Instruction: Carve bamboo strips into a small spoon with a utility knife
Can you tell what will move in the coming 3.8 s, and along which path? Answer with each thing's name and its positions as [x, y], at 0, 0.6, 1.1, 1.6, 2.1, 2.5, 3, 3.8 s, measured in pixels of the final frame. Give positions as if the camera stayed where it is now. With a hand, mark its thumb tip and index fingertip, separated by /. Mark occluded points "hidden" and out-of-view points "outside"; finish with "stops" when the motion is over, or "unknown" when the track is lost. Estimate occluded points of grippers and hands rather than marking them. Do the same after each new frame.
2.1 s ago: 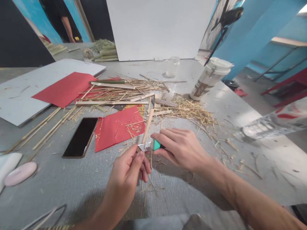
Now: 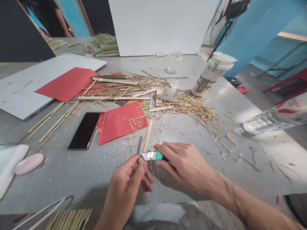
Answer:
utility knife with green and black handle: [159, 156] [157, 157] [180, 112] [159, 157] [161, 155] [157, 149] [158, 146] [161, 154]
partly carved bamboo spoon: [146, 142] [146, 144] [158, 164] [146, 145] [148, 143] [144, 137] [145, 134] [146, 141]
left hand: [146, 159]/[150, 172] [147, 160]/[149, 178] [148, 172]/[153, 186] [145, 160]/[150, 173] [146, 161]/[150, 177] [142, 157]/[145, 174] [140, 154]/[143, 169] [142, 159]/[146, 170]
right hand: [155, 162]/[155, 154] [153, 164]/[156, 154] [173, 122]/[176, 123] [155, 163]/[156, 155] [156, 165]/[160, 152] [152, 159]/[157, 144] [153, 156]/[159, 142] [157, 163]/[158, 152]

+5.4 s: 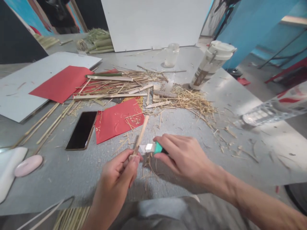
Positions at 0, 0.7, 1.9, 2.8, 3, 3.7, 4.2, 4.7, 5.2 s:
utility knife with green and black handle: [158, 148] [192, 107] [158, 157] [156, 156] [156, 156] [153, 156] [184, 117] [159, 124] [155, 129]
partly carved bamboo spoon: [140, 141] [146, 151] [147, 144] [144, 144] [145, 144] [142, 143] [142, 151] [147, 118] [148, 122]
left hand: [137, 152]/[139, 166] [138, 168]/[144, 180] [143, 159]/[142, 177] [143, 161]/[141, 176] [142, 161]/[142, 179] [137, 160]/[137, 175] [138, 166]/[142, 178] [144, 126]/[141, 137] [143, 130]/[140, 142]
right hand: [153, 155]/[156, 148] [185, 110]/[188, 118] [152, 167]/[156, 159] [151, 163]/[157, 158] [149, 170]/[154, 158] [149, 165]/[152, 157] [179, 120]/[182, 128] [156, 125]/[161, 130] [151, 132]/[158, 134]

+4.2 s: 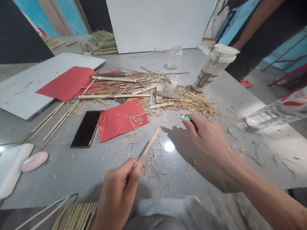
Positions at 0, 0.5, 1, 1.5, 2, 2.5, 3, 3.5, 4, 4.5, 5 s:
utility knife with green and black handle: [188, 118] [162, 124] [159, 129] [158, 127] [168, 122] [163, 125] [161, 130] [164, 130] [178, 114] [163, 129] [190, 103]
partly carved bamboo spoon: [146, 150] [150, 118] [152, 122] [150, 121] [148, 124] [149, 127] [151, 124] [154, 122] [152, 125] [152, 123] [152, 126]
left hand: [142, 164]/[145, 176] [148, 126]/[145, 137] [147, 130]/[143, 141] [146, 130]/[143, 142] [144, 131]/[143, 142] [145, 135]/[142, 148] [144, 131]/[145, 143] [150, 129]/[150, 142] [147, 130]/[148, 142] [146, 132]/[146, 143] [145, 133]/[147, 145]
right hand: [182, 120]/[185, 128] [159, 125]/[164, 130] [154, 132]/[161, 134] [153, 131]/[161, 132] [164, 122]/[168, 126] [164, 123]/[169, 127] [156, 134]/[159, 134] [159, 136]/[164, 130] [174, 116]/[173, 117] [158, 134]/[163, 131] [187, 103]/[189, 110]

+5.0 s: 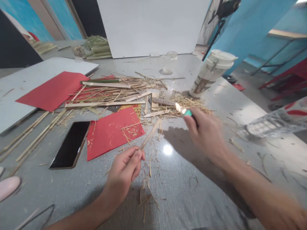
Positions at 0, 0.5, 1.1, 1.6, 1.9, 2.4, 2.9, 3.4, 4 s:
utility knife with green and black handle: [188, 113] [155, 149] [208, 101] [156, 146] [178, 114] [174, 136] [172, 145] [176, 139] [172, 134]
partly carved bamboo spoon: [147, 141] [146, 138] [146, 143] [145, 137] [153, 155] [146, 151] [140, 150] [142, 152] [147, 144]
left hand: [139, 150]/[141, 163] [141, 150]/[141, 164] [138, 155]/[140, 170] [137, 150]/[140, 164] [142, 161]/[143, 180] [138, 153]/[138, 166] [137, 150]/[135, 148] [138, 150]/[140, 151] [154, 150]/[152, 166]
right hand: [185, 113]/[187, 121] [151, 155]/[156, 150] [202, 100]/[204, 111] [150, 154]/[155, 148] [175, 119]/[182, 125] [159, 143]/[165, 148] [155, 153]/[171, 165] [160, 142]/[173, 156] [163, 139]/[166, 138]

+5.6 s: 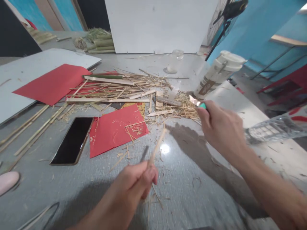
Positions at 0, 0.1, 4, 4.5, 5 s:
utility knife with green and black handle: [202, 106] [202, 111] [207, 101] [166, 165] [184, 128]
partly carved bamboo spoon: [154, 153] [145, 145] hidden [149, 163] [154, 174]
right hand: [191, 114]/[194, 121] [196, 113]/[198, 121] [192, 110]/[197, 122] [161, 181]/[164, 164] [182, 129]/[181, 132]

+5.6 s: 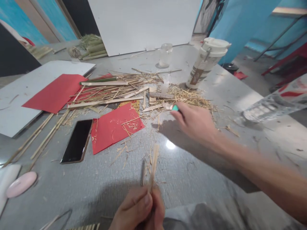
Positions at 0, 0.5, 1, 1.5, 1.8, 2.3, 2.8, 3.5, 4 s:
utility knife with green and black handle: [175, 109] [162, 147] [161, 155] [177, 112] [152, 154] [179, 106] [168, 115] [173, 119] [177, 123]
partly carved bamboo spoon: [153, 172] [146, 166] [144, 162] [137, 156] [137, 150] [138, 161] [153, 174] [145, 168] [139, 134]
left hand: [148, 186]/[150, 216] [143, 184]/[140, 217] [143, 173]/[137, 201] [139, 169]/[141, 192] [140, 159]/[142, 179] [143, 173]/[146, 198] [151, 188]/[153, 214] [146, 180]/[148, 206] [139, 140]/[136, 129]
right hand: [168, 117]/[174, 122] [159, 151]/[163, 144] [156, 164]/[160, 153] [169, 117]/[173, 123] [146, 165]/[155, 157] [172, 108]/[177, 114] [165, 118]/[174, 123] unknown

